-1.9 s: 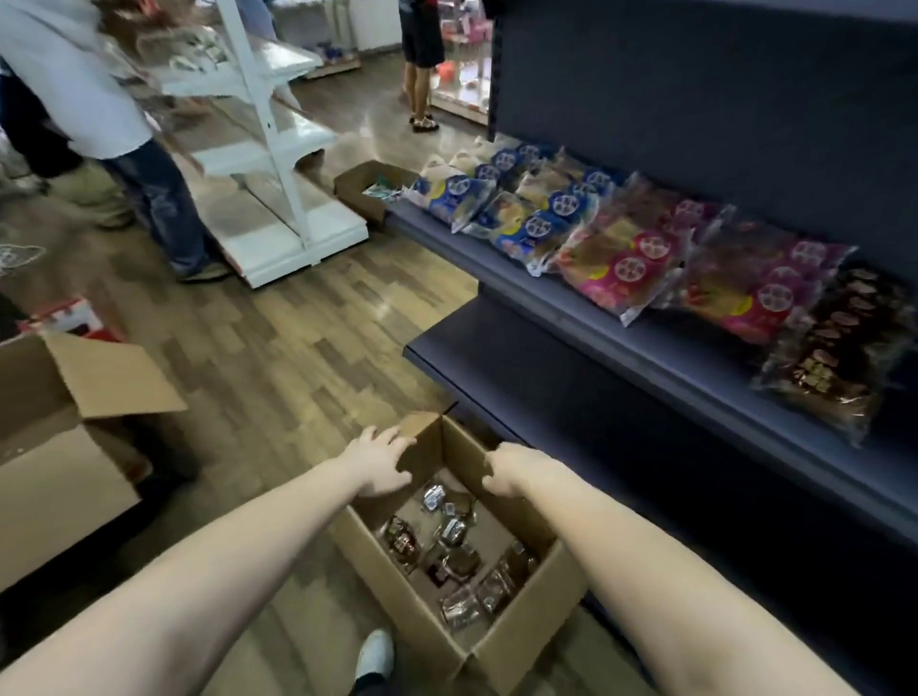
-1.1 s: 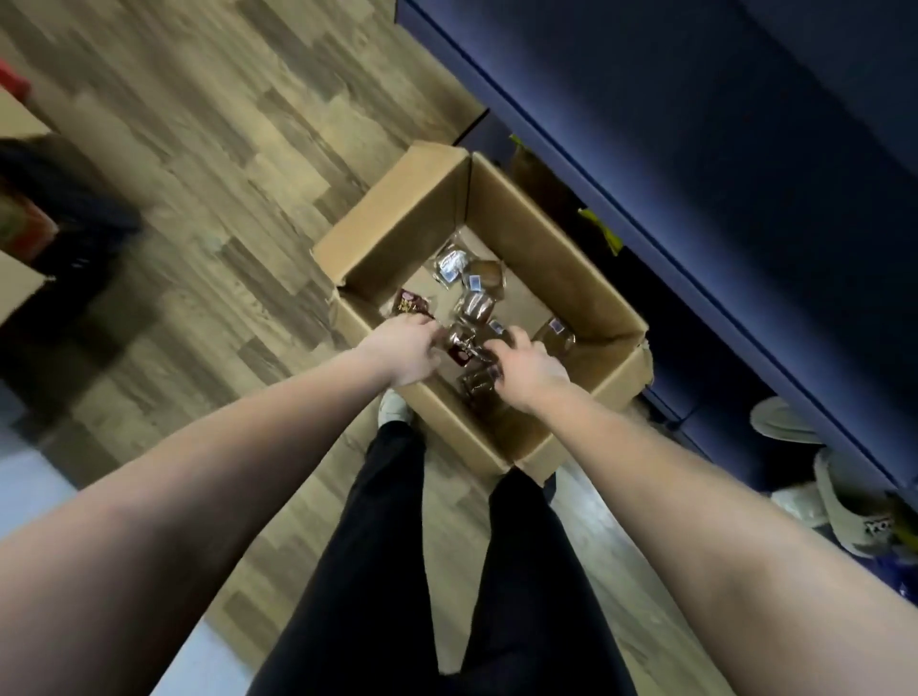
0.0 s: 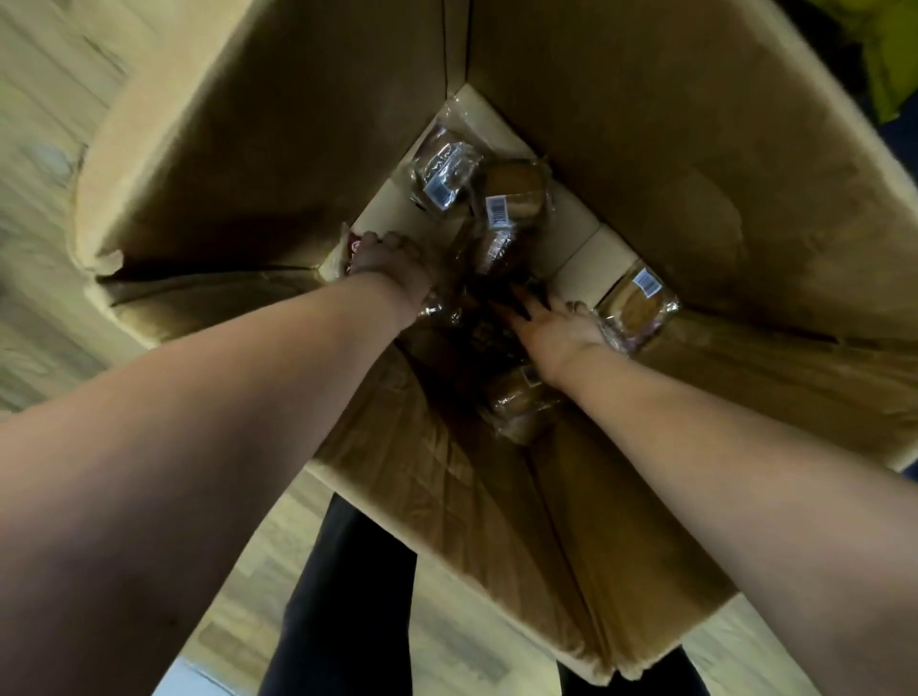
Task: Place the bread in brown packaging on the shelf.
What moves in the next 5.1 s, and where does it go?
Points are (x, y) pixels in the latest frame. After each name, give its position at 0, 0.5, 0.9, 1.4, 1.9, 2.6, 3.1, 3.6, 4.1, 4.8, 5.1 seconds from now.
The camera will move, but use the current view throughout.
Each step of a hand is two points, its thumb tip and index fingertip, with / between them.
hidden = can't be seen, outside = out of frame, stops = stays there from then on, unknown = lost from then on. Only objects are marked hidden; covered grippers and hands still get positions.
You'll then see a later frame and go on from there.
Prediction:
small bread in brown wrapper: hidden (446, 307) (348, 207) hidden hidden hidden hidden hidden hidden hidden hidden
small bread in brown wrapper: (552, 313) (523, 315) (528, 200) hidden hidden hidden hidden hidden hidden hidden hidden
right hand: (540, 354)/(495, 295) (524, 343)/(530, 273) (540, 249)/(604, 100) unknown

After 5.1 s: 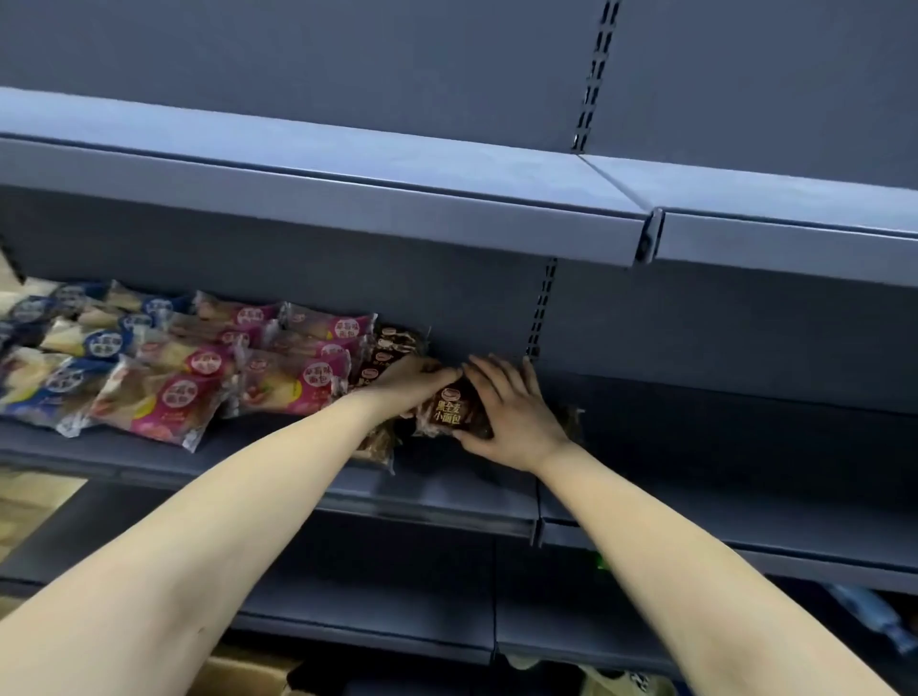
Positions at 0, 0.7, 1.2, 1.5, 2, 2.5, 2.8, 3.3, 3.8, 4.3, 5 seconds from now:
small bread in brown wrapper: (456, 409) (464, 406) (460, 392) (457, 375) (442, 355) (446, 353) (454, 354) stops
small bread in brown wrapper: (565, 422) (565, 422) (565, 422) (565, 422) (565, 422) (565, 422) (565, 422) (553, 415) (566, 432) (515, 413) (446, 383)
left hand: (461, 366)/(457, 374) (338, 372)/(340, 358) (376, 379)/(379, 362) (404, 364)/(400, 342) (410, 363)/(401, 337) (413, 361)/(406, 337) (439, 357)/(436, 328) (539, 411)/(541, 366) (557, 459)/(556, 414) (506, 433)/(518, 345) (393, 393)/(386, 339)
right hand: (456, 431)/(466, 364) (472, 423)/(464, 367) (466, 416)/(466, 365) (467, 399)/(462, 350) (464, 377)/(448, 332) (454, 377)/(450, 333) (495, 364)/(500, 324) (596, 417)/(602, 382) (619, 448)/(629, 413) (512, 441)/(529, 378) (450, 407)/(466, 363)

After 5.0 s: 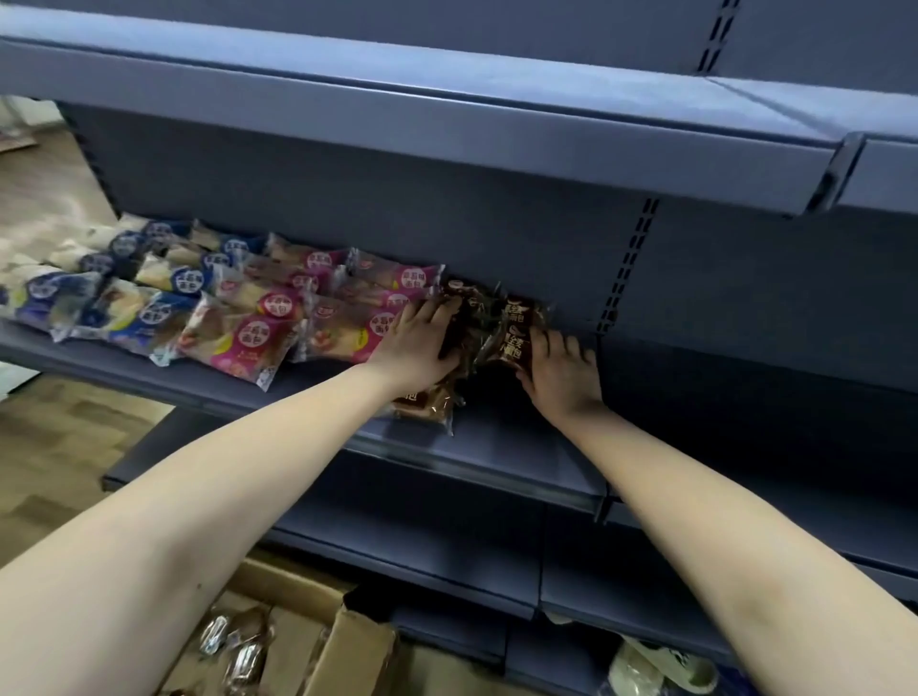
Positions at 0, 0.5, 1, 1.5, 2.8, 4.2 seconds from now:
small bread in brown wrapper: (516, 344) (521, 335) (509, 318) (507, 317) hidden hidden
left hand: (459, 350)/(455, 293) (479, 334)/(474, 297) (479, 340)/(474, 303) (473, 329)/(462, 294) (53, 441)/(37, 411) (173, 668)/(154, 646)
right hand: (516, 369)/(537, 324) (522, 357)/(530, 323) (512, 345)/(519, 311) (505, 346)/(524, 297) (56, 423)/(58, 386) (223, 593)/(211, 574)

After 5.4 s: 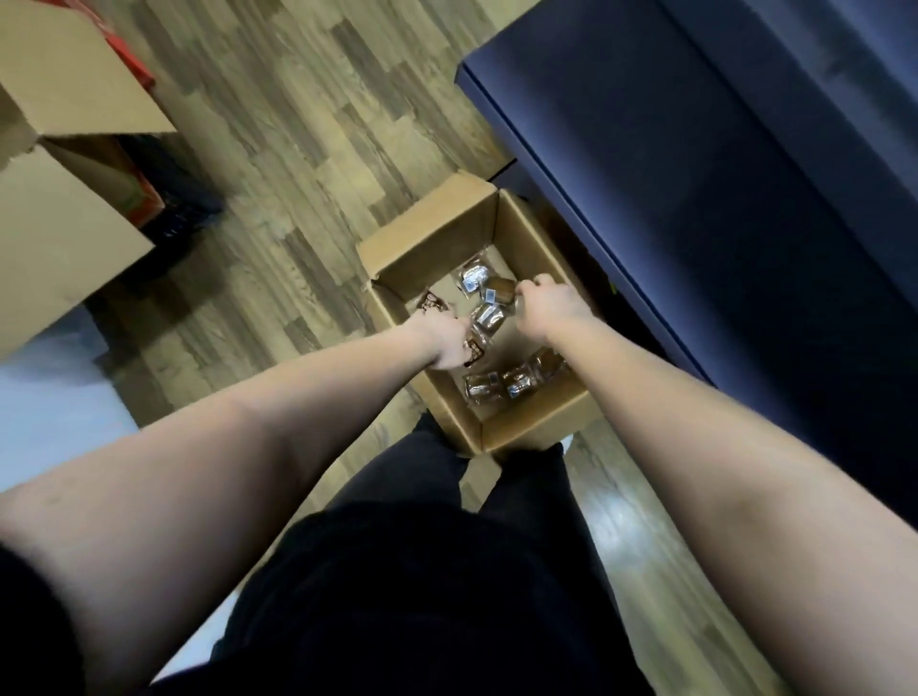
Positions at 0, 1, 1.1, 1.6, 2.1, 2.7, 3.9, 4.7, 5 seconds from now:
small bread in brown wrapper: (488, 319) hidden hidden (485, 318) (484, 312) (453, 252) outside outside outside
small bread in brown wrapper: (498, 291) (495, 293) (494, 294) (502, 299) (504, 295) (484, 233) outside outside outside
left hand: (462, 345)/(458, 320) (485, 326)/(477, 298) (484, 322)/(480, 304) (491, 329)/(477, 303) (493, 323)/(468, 302) (477, 284)/(439, 254) outside outside outside
right hand: (522, 316)/(520, 287) (489, 300)/(499, 269) (487, 303)/(499, 270) (495, 300)/(518, 285) (499, 304)/(519, 286) (480, 241)/(508, 197) outside outside outside

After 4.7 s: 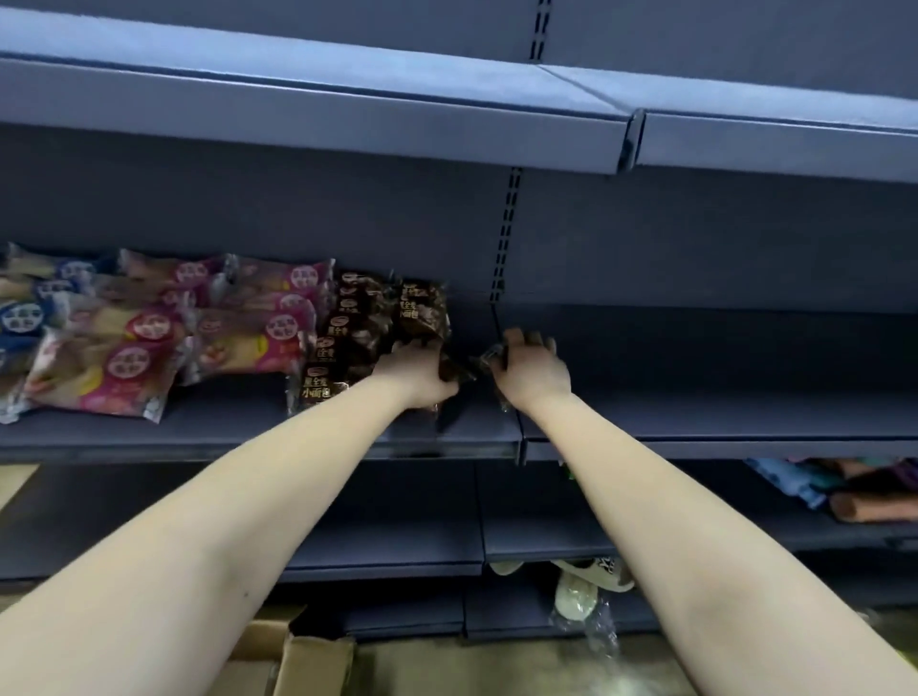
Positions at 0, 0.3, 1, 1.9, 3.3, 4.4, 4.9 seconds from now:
small bread in brown wrapper: (448, 369) (452, 373) (445, 369) (431, 377) (451, 376) (444, 354) (451, 346)
small bread in brown wrapper: (499, 362) (483, 369) (481, 363) (487, 295) (486, 310) (453, 311) hidden
left hand: (460, 384)/(442, 353) (454, 386)/(441, 338) (458, 385)/(438, 340) (493, 345)/(480, 305) (456, 396)/(470, 358) (446, 374)/(457, 329) (459, 370)/(456, 297)
right hand: (494, 353)/(510, 333) (480, 367)/(484, 340) (475, 363)/(483, 338) (483, 288)/(494, 267) (487, 329)/(498, 287) (451, 308)/(453, 287) (455, 365)/(444, 332)

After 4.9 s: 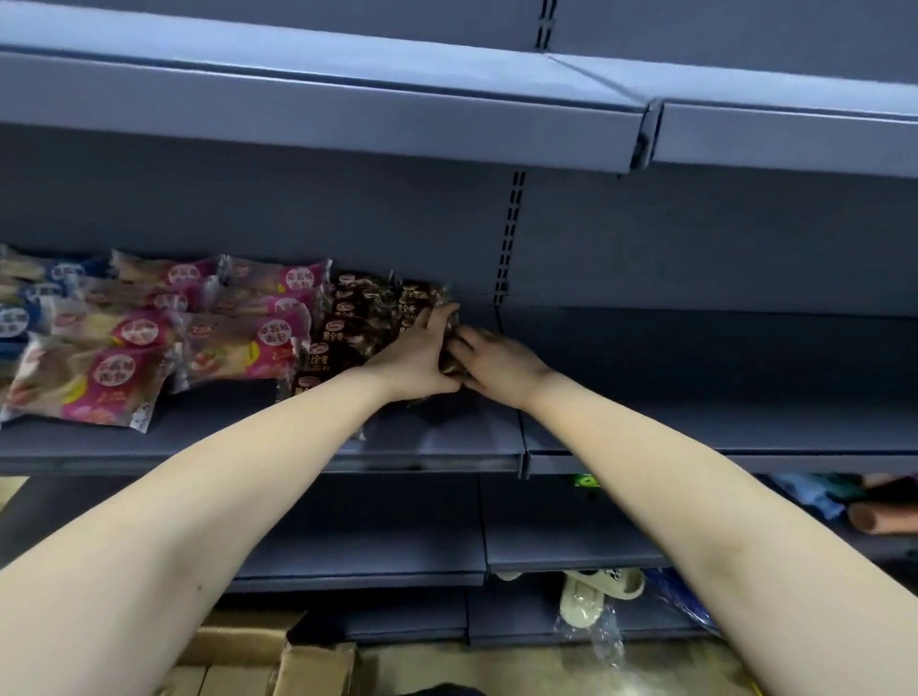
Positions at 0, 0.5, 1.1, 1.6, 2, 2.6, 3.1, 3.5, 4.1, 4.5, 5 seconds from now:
small bread in brown wrapper: (450, 354) (459, 316) (437, 349) (417, 368) (417, 361) (418, 367) (419, 377) hidden hidden hidden hidden
left hand: (460, 380)/(457, 301) (457, 309)/(446, 301) (407, 331)/(398, 307) (374, 362)/(364, 334) (378, 364)/(364, 336) (352, 373)/(338, 356) (154, 427)/(126, 407) outside outside outside outside
right hand: (456, 374)/(445, 338) (472, 335)/(487, 288) (436, 375)/(459, 325) (416, 395)/(422, 336) (424, 387)/(418, 331) (420, 401)/(409, 345) (229, 410)/(215, 385) outside outside outside outside

